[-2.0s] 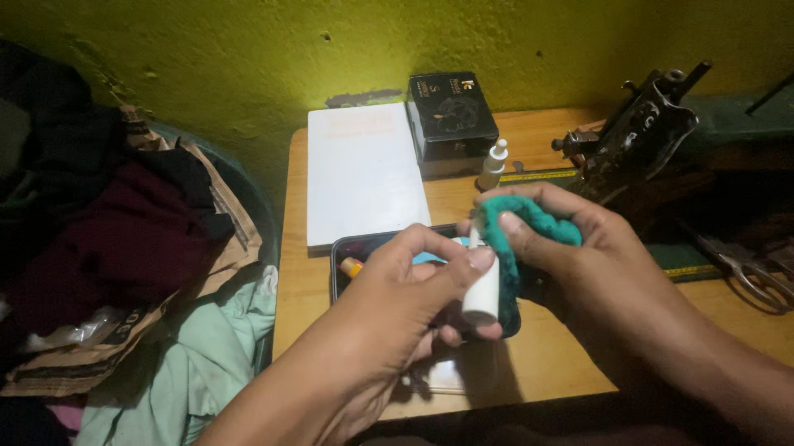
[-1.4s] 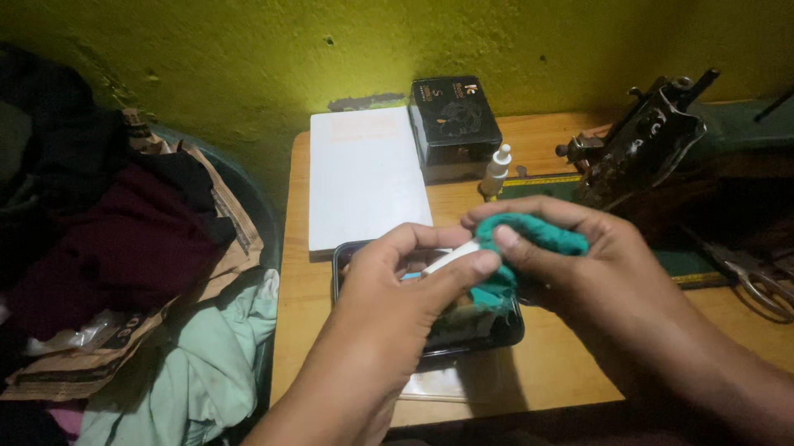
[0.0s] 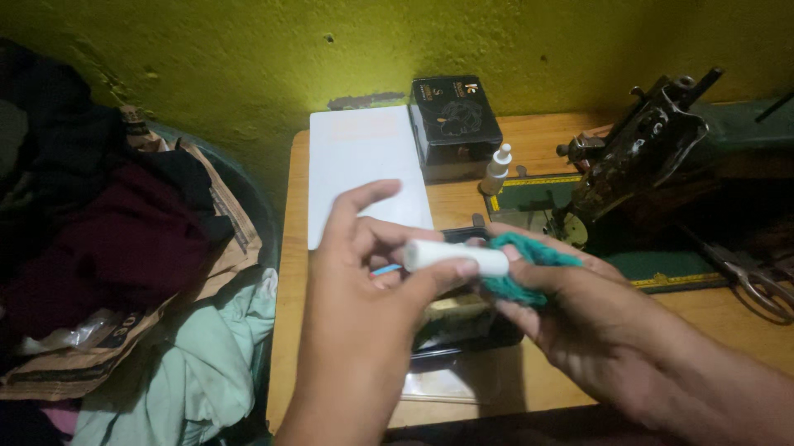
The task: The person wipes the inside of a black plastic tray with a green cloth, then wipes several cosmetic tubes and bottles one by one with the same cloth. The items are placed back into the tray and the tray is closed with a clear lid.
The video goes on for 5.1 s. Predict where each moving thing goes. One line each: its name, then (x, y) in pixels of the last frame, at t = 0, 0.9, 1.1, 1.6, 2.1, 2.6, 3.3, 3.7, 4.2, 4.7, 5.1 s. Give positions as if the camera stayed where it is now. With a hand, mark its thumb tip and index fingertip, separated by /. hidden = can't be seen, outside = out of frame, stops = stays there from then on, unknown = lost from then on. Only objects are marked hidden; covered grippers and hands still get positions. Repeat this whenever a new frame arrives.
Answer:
green cloth: (526, 265) (573, 238) (583, 241) (565, 243) (516, 188) (499, 200) (516, 203) (559, 216) (579, 246) (585, 256) (588, 258)
small white cosmetic stick: (455, 259) (403, 252) (392, 268) (369, 256) (378, 251) (407, 259) (403, 282) stops
green and white face wash tube: (453, 320) (453, 320) (453, 320) (453, 320) (453, 320) (453, 320) (439, 318) (459, 338) (453, 306) (487, 323) (462, 326)
dropper bottle with white cap: (496, 171) (496, 171) (496, 171) (496, 171) (494, 164) (493, 165) (522, 165) (559, 179) (579, 211) (580, 223) (583, 224)
left hand: (467, 269)/(398, 184) (395, 249)/(388, 228) (391, 245)/(395, 221) (408, 339)/(406, 306) (373, 291)/(375, 243) (386, 275)/(392, 257) (399, 332)/(388, 306) (421, 363)/(414, 324) (412, 299)/(409, 274) (469, 366)/(469, 312) (410, 331)/(427, 317)
right hand: (507, 244)/(491, 234) (563, 221)/(546, 216) (574, 224)/(556, 225) (564, 219)/(545, 241) (505, 178)/(497, 176) (489, 197)/(474, 179) (513, 202)/(497, 179) (554, 207)/(533, 183) (578, 231)/(558, 215) (585, 243)/(562, 223) (589, 249)/(565, 229)

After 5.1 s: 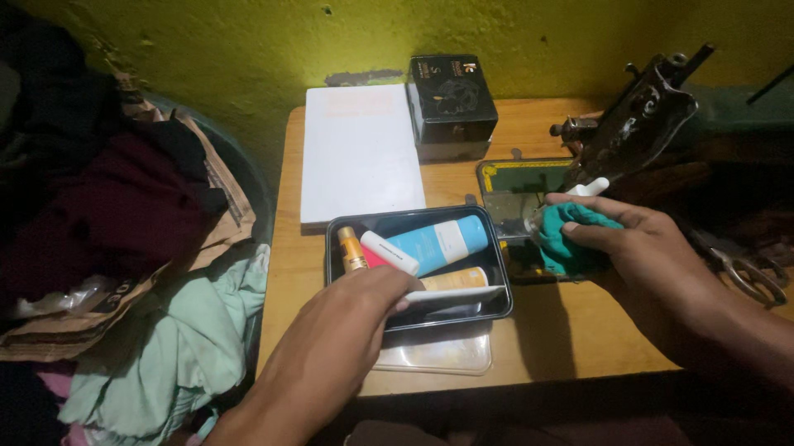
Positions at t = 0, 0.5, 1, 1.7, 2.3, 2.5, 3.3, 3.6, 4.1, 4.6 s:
green cloth: (569, 237) (562, 239) (532, 239) (502, 272) (478, 299) (493, 310) (516, 320) (517, 320) (674, 249) (438, 301)
green and white face wash tube: (440, 296) (437, 301) (428, 295) (401, 307) (417, 307) stops
dropper bottle with white cap: (566, 202) (560, 201) (511, 201) (408, 270) (438, 278) stops
black plastic tray: (419, 269) (419, 269) (419, 269) (419, 269) (419, 269) (419, 269) (418, 270) (418, 270) (398, 272) (442, 284)
clear plastic lid: (429, 351) (429, 351) (429, 351) (429, 351) (429, 351) (429, 351) (411, 351) (410, 352) (540, 285) (485, 257)
left hand: (391, 302)/(408, 290) (406, 301)/(418, 288) (416, 293)/(392, 246) (361, 326)/(362, 290) (382, 346)/(381, 288) (378, 358)/(378, 294) (339, 286)/(328, 294) (332, 289)/(324, 290) (316, 310)/(324, 308) (358, 265)/(393, 297)
right hand: (571, 227)/(549, 209) (563, 225)/(545, 209) (529, 236)/(503, 210) (469, 315)/(416, 287) (500, 312)/(450, 298) (511, 323)/(465, 315) (485, 333)/(500, 342) (496, 337)/(508, 343) (637, 251)/(635, 231) (436, 326)/(439, 283)

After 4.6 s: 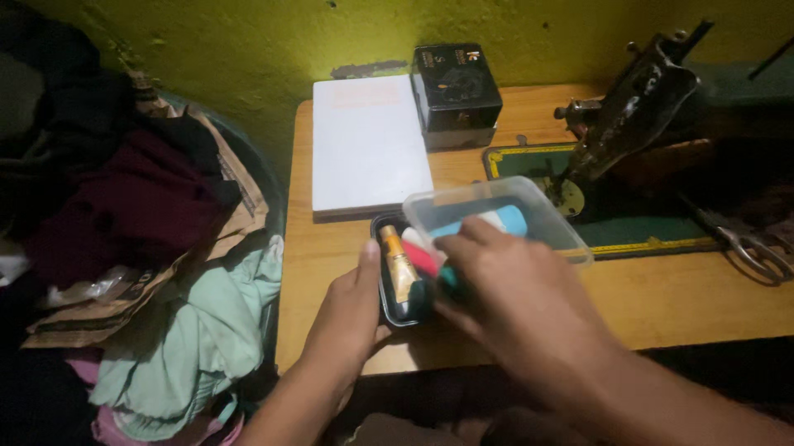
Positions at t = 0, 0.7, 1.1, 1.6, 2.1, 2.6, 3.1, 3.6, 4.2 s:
green cloth: (449, 280) (535, 269) (522, 253) (538, 266) (486, 260) (570, 221) (530, 291) (510, 261) (451, 215)
green and white face wash tube: (424, 299) (424, 299) (424, 299) (456, 288) (454, 278) (522, 198) (470, 241) (355, 215) (344, 233)
dropper bottle with white cap: (453, 249) (453, 249) (453, 249) (453, 249) (453, 249) (453, 249) (469, 255) (481, 261) (424, 222)
clear plastic lid: (496, 229) (453, 264) (449, 246) (352, 208) (345, 195) (151, 317) (371, 357) (248, 337) (244, 368)
left hand: (370, 247)/(404, 280) (390, 267)/(374, 280) (379, 243)/(364, 246) (273, 258)/(293, 256) (267, 252)/(287, 246) (285, 220)/(321, 223) (429, 242)/(438, 261) (308, 245)/(331, 243) (292, 274)/(313, 267)
right hand: (448, 304)/(450, 262) (486, 300)/(509, 208) (485, 283)/(506, 202) (500, 272)/(476, 252) (479, 286)/(432, 254) (565, 175)/(539, 177) (517, 240)/(516, 229) (528, 285)/(493, 240) (446, 273)/(455, 219)

